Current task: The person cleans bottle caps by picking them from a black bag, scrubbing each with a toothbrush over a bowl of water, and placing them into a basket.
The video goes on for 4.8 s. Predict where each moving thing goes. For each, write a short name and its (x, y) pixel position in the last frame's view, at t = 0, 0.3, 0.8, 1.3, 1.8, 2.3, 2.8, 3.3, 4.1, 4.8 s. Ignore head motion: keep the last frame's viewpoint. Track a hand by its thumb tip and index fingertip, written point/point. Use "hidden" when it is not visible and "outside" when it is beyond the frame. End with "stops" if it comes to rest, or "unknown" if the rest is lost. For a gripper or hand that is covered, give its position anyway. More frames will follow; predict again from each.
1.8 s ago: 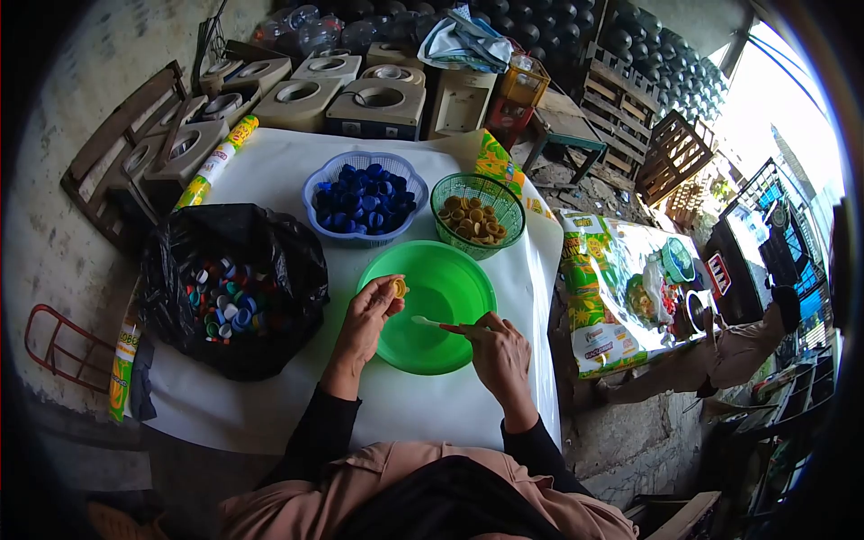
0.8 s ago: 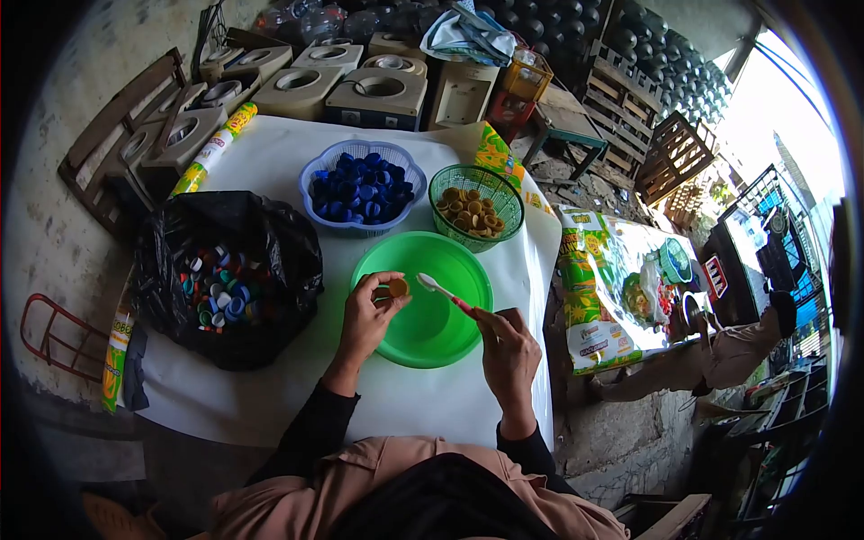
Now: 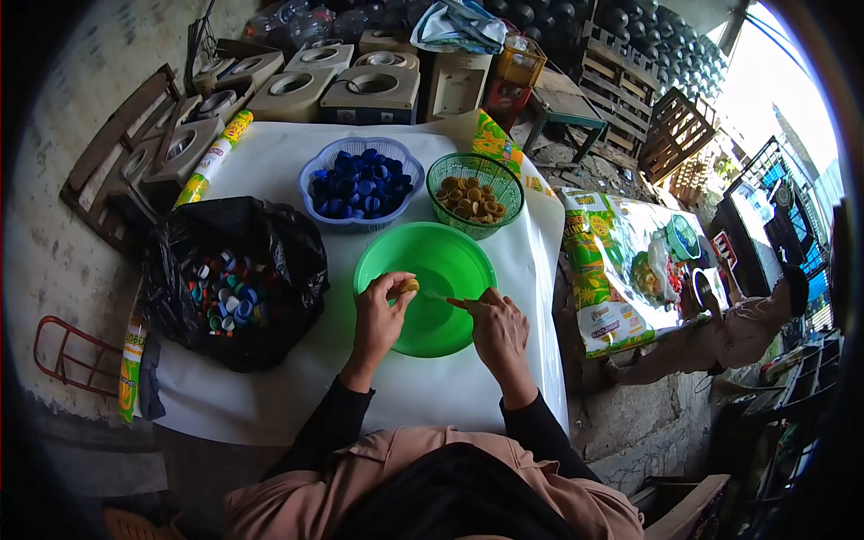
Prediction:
left hand: (413, 292)/(411, 274) (413, 291)/(407, 272) (414, 293)/(408, 276) (407, 284)/(404, 274) (394, 268)/(408, 272) (405, 280)/(397, 266) (411, 289)/(402, 272) (400, 276)/(405, 267) (400, 275)/(415, 277) (406, 289)/(402, 268)

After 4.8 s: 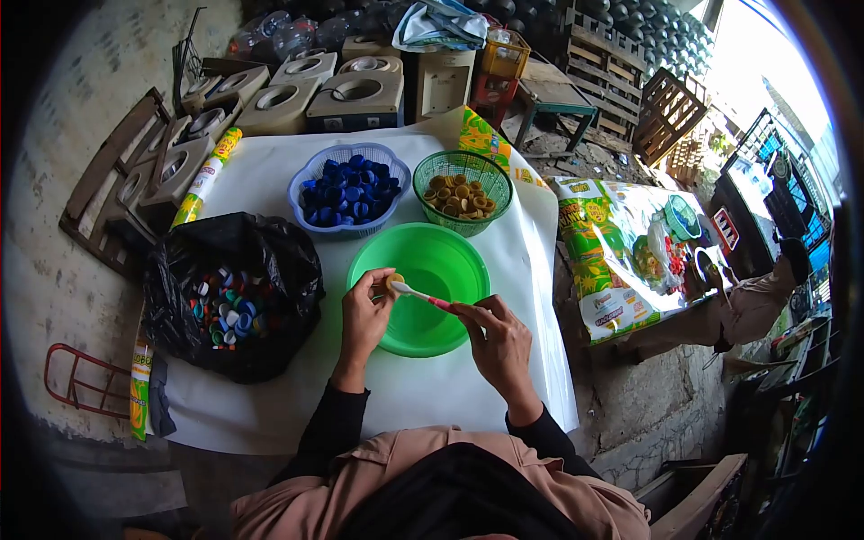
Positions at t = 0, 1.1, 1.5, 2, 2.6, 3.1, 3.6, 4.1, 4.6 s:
red and white toothbrush: (437, 302) (446, 291) (448, 287) (451, 293) (440, 291) (444, 290) (468, 308) (473, 320) (475, 324)
yellow bottle cap: (394, 282) (399, 287) (395, 288) (395, 286) (390, 284) (390, 284) (407, 294) (418, 266) hidden
left hand: (398, 291)/(392, 270) (397, 294)/(393, 279) (397, 291)/(393, 276) (398, 290)/(394, 274) (394, 287)/(388, 273) (397, 292)/(390, 274) (409, 303)/(405, 285) (418, 279)/(419, 256) (424, 224)/(413, 199)
right hand: (462, 315)/(459, 307) (468, 305)/(463, 299) (468, 302)/(462, 295) (466, 301)/(461, 294) (461, 306)/(456, 298) (465, 304)/(460, 298) (490, 327)/(487, 317) (494, 352)/(488, 329) (495, 356)/(489, 332)

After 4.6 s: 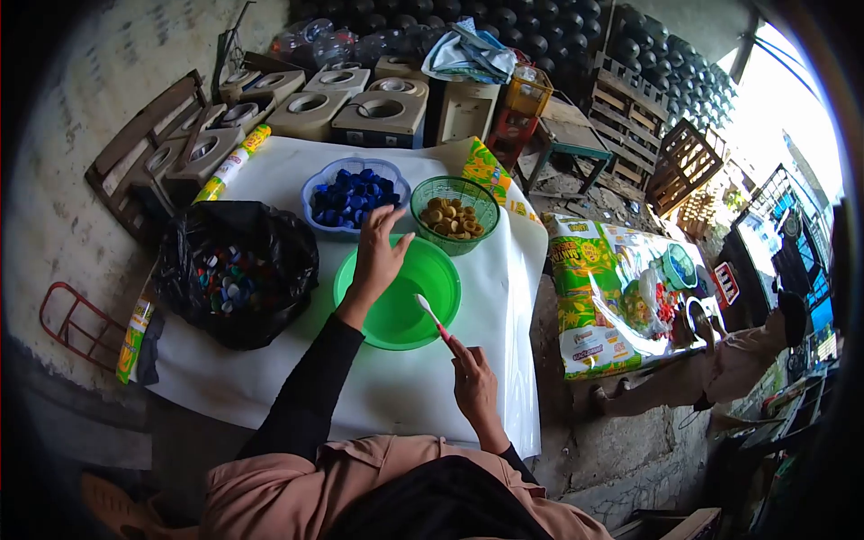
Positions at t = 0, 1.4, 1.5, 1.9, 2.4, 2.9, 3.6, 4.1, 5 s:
red and white toothbrush: (441, 329) (445, 332) (442, 328) (448, 266) (448, 281) stops
left hand: (408, 234)/(402, 211) (208, 201)/(210, 181) (235, 199)/(236, 180) (339, 259)/(316, 230) (332, 262)/(321, 239) (314, 336)/(301, 303) (260, 316)/(252, 299) (232, 311)/(225, 303) (233, 271)/(233, 264)
right hand: (456, 362)/(453, 338) (457, 358)/(453, 338) (459, 356)/(454, 336) (466, 294)/(461, 275) (464, 307)/(457, 288) stops

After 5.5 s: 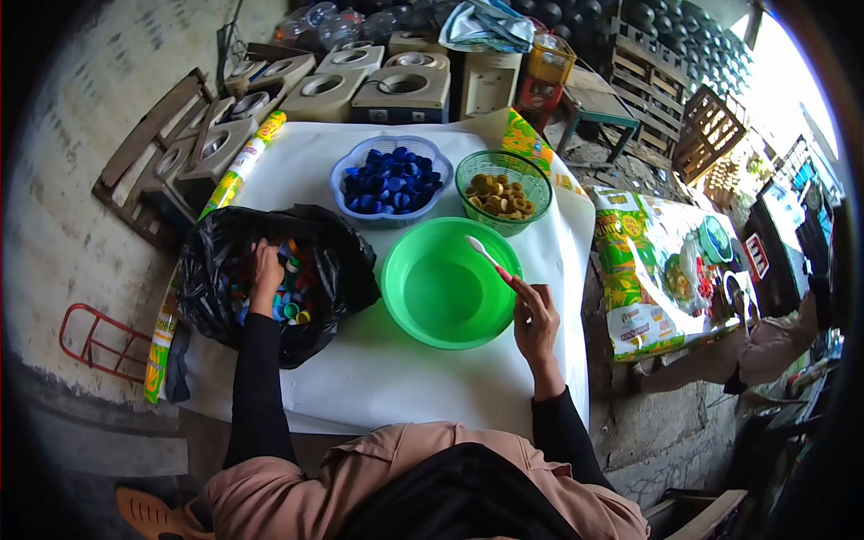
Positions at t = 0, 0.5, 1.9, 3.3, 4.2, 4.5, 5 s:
red and white toothbrush: (499, 269) (481, 289) (481, 278) (491, 275) (477, 290) (484, 283) (487, 282)
yellow bottle cap: hidden (314, 250) (426, 264) (431, 275) (434, 281) (435, 278) (428, 274)
left hand: (274, 258)/(275, 252) (318, 257)/(312, 242) (427, 268)/(428, 256) (436, 277)/(432, 266) (437, 288)/(429, 260) (439, 286)/(432, 266) (433, 278)/(428, 266)
right hand: (520, 298)/(516, 278) (495, 292)/(492, 284) (497, 287)/(498, 281) (509, 287)/(508, 285) (496, 302)/(498, 299) (503, 295)/(506, 292) (500, 292)/(503, 289)

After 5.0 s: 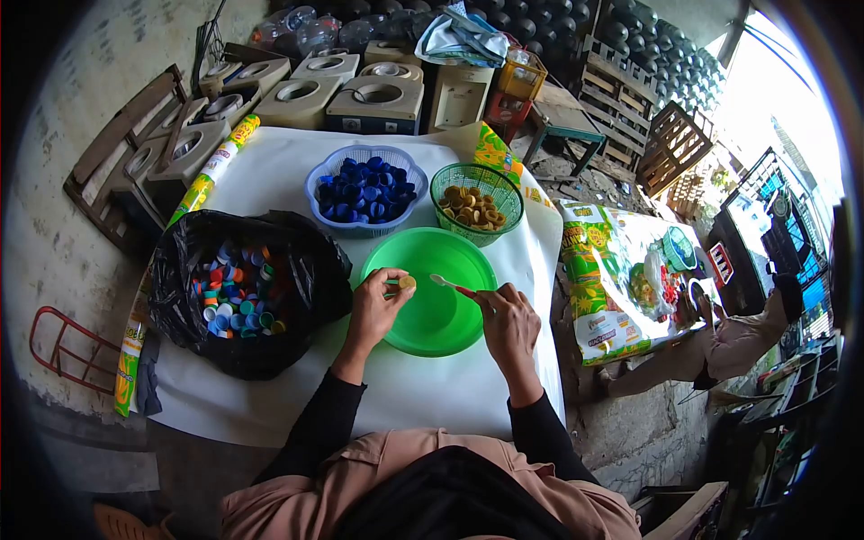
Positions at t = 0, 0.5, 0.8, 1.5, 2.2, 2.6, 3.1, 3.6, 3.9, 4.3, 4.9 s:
red and white toothbrush: (464, 290) (458, 296) (455, 301) (460, 297) (460, 294) (447, 307) (454, 310) (460, 297) (461, 293) (459, 304) (457, 296)
left hand: (411, 287)/(406, 275) (402, 276)/(407, 278) (396, 269)/(407, 270) (403, 274)/(408, 273) (414, 297)/(407, 279) (411, 296)/(406, 278) (416, 297)/(407, 280) (416, 298)/(408, 283) (411, 292)/(404, 276) (406, 282)/(409, 276) (403, 277)/(409, 277)
right hand: (477, 300)/(480, 297) (477, 309)/(479, 307) (470, 310)/(472, 307) (477, 309)/(478, 301) (478, 307)/(480, 302) (468, 315)/(470, 310) (467, 314)/(469, 311) (475, 307)/(476, 304) stops

